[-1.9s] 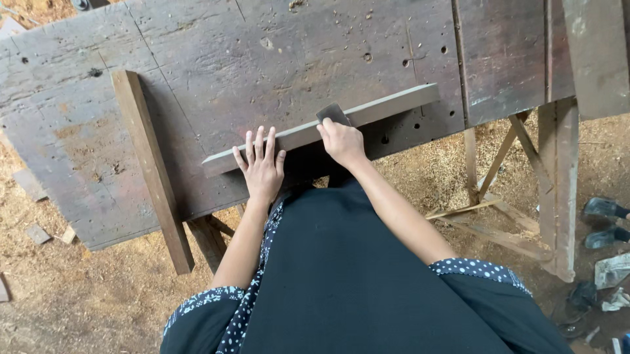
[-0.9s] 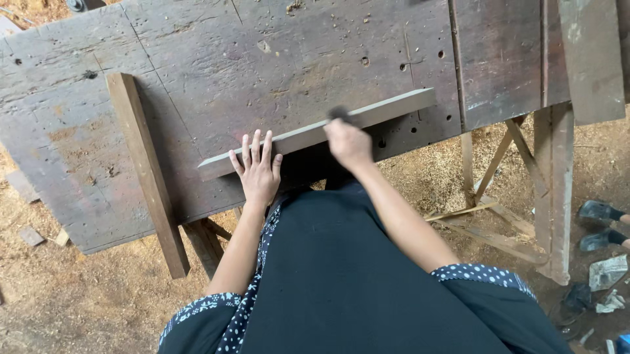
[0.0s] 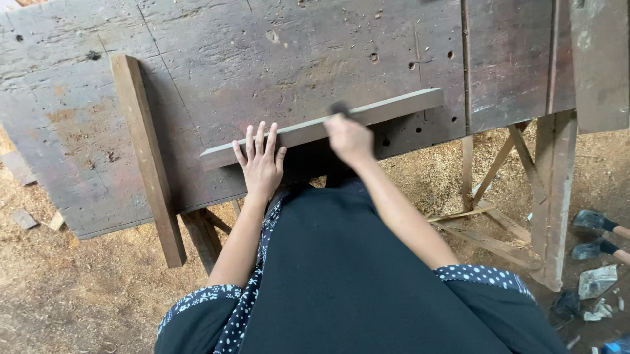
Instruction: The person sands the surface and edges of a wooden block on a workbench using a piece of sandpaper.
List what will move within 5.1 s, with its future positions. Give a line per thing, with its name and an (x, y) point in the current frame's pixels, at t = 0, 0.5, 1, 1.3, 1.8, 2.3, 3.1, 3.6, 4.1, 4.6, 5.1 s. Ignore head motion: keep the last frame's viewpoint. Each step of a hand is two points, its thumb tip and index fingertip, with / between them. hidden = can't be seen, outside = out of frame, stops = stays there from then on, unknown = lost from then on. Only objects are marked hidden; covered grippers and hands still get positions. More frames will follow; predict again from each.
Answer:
dark piece of sandpaper: (340, 111) (339, 114) (355, 106) (333, 116) (332, 113) (369, 104) (353, 106) (362, 106) (327, 122) (327, 119) (343, 112)
left hand: (285, 148)/(273, 125) (283, 148)/(272, 126) (283, 149)/(272, 127) (283, 148)/(272, 125) (282, 147)/(271, 124) (282, 148)/(271, 125) (283, 147)/(271, 124) (282, 149)/(271, 125) (287, 148)/(279, 125) (296, 149)/(289, 124) (281, 147)/(273, 126)
right hand: (329, 122)/(334, 126) (328, 123)/(334, 127) (342, 115)/(346, 119) (319, 126)/(328, 133) (320, 126)/(328, 133) (356, 107)/(360, 116) (338, 114)/(339, 115) (349, 114)/(357, 122) (317, 130)/(323, 135) (317, 132)/(320, 134) (331, 123)/(339, 128)

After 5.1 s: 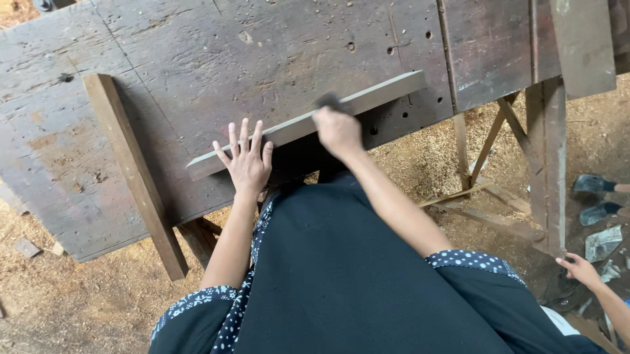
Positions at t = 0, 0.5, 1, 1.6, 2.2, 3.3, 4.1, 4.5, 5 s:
dark piece of sandpaper: (329, 103) (339, 101) (316, 121) (288, 104) (287, 117) (364, 77) (341, 81) (321, 95) (297, 100)
left hand: (269, 144)/(259, 123) (269, 143)/(260, 122) (271, 140)/(258, 118) (258, 140)/(241, 120) (252, 140)/(238, 121) (258, 139)/(247, 120) stops
right hand: (318, 115)/(326, 120) (327, 112)/(335, 118) (310, 126)/(319, 129) (277, 120)/(287, 123) (282, 133)/(290, 133) (349, 85)/(350, 88) (320, 93)/(330, 100) (304, 108)/(314, 112) (289, 117)/(299, 120)

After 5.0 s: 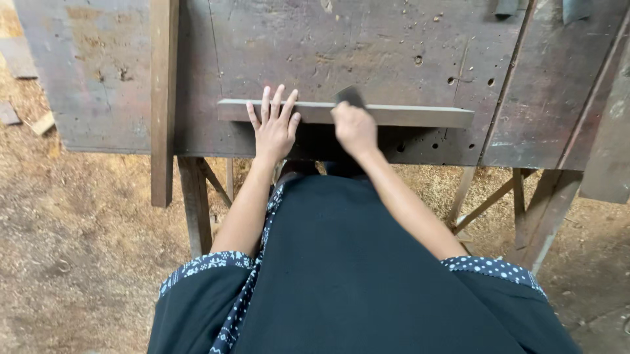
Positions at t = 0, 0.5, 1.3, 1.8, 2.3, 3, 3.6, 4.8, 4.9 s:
dark piece of sandpaper: (350, 98) (365, 113) (371, 117) (376, 104) (360, 89) (376, 105) (396, 106) (410, 107) (406, 116)
right hand: (336, 112)/(343, 118) (352, 126)/(360, 131) (360, 124)/(364, 129) (354, 110)/(356, 116) (342, 98)/(346, 106) (360, 113)/(362, 119) (378, 109)/(381, 119) (395, 112)/(399, 121) (395, 122)/(399, 129)

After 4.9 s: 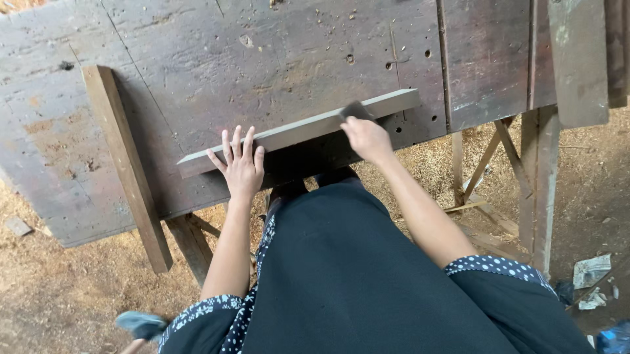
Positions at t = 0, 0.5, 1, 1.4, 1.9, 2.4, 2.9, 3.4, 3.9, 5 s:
dark piece of sandpaper: (356, 112) (385, 90) (324, 97) (305, 108) (301, 118) (297, 110) (255, 128) (257, 126) (234, 126) (292, 111)
left hand: (261, 148)/(250, 129) (260, 147)/(250, 128) (259, 145)/(248, 126) (253, 144)/(240, 125) (245, 145)/(234, 128) (236, 159)/(232, 138) (233, 152)/(227, 133) (222, 162)/(214, 129) (228, 167)/(212, 127) (234, 168)/(220, 129)
right hand: (347, 122)/(355, 126) (364, 95)/(369, 102) (311, 110)/(321, 115) (299, 123)/(307, 126) (289, 133)/(299, 136) (285, 124)/(295, 128) (248, 144)/(259, 144) (244, 142)/(254, 144) (230, 138)/(241, 139) (278, 121)/(289, 126)

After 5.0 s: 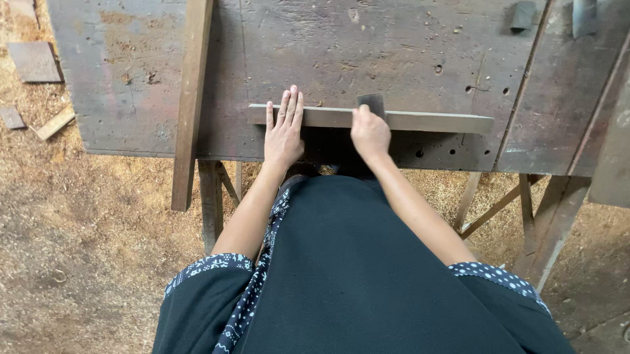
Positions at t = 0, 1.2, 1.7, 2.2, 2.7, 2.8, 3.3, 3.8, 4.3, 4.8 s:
dark piece of sandpaper: (371, 105) (420, 107) (348, 105) (339, 92) (322, 98) (313, 109) (391, 104) (391, 100) (387, 104) (406, 103)
left hand: (292, 138)/(297, 96) (310, 139)/(313, 91) (303, 145)/(289, 93) (291, 146)/(287, 95) (291, 147)/(284, 96) (291, 145)/(286, 95) (293, 144)/(288, 95) (294, 146)/(288, 96) (291, 145)/(287, 94) (297, 146)/(290, 94)
right hand: (354, 110)/(361, 118) (399, 111)/(400, 121) (335, 118)/(342, 123) (316, 103)/(324, 110) (306, 115)/(314, 120) (305, 124)/(314, 127) (375, 113)/(376, 116) (372, 102)/(375, 110) (370, 110)/(375, 118) (385, 106)/(389, 116)

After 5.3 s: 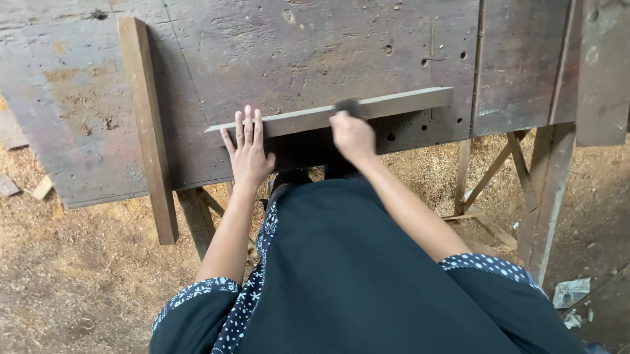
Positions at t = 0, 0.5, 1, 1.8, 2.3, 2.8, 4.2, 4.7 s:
dark piece of sandpaper: (348, 109) (336, 110) (386, 100) (348, 117) (367, 112) (350, 103) (312, 104) (281, 108)
left hand: (269, 157)/(255, 112) (271, 155)/(265, 111) (275, 159)/(269, 116) (276, 161)/(269, 116) (276, 158)/(268, 115) (276, 156)/(267, 112) (264, 155)/(241, 109) (263, 154)/(242, 109)
right hand: (333, 117)/(339, 124) (323, 119)/(330, 124) (371, 101)/(375, 112) (335, 129)/(342, 135) (353, 119)/(357, 126) (336, 111)/(342, 118) (300, 118)/(309, 121) (267, 122)/(277, 127)

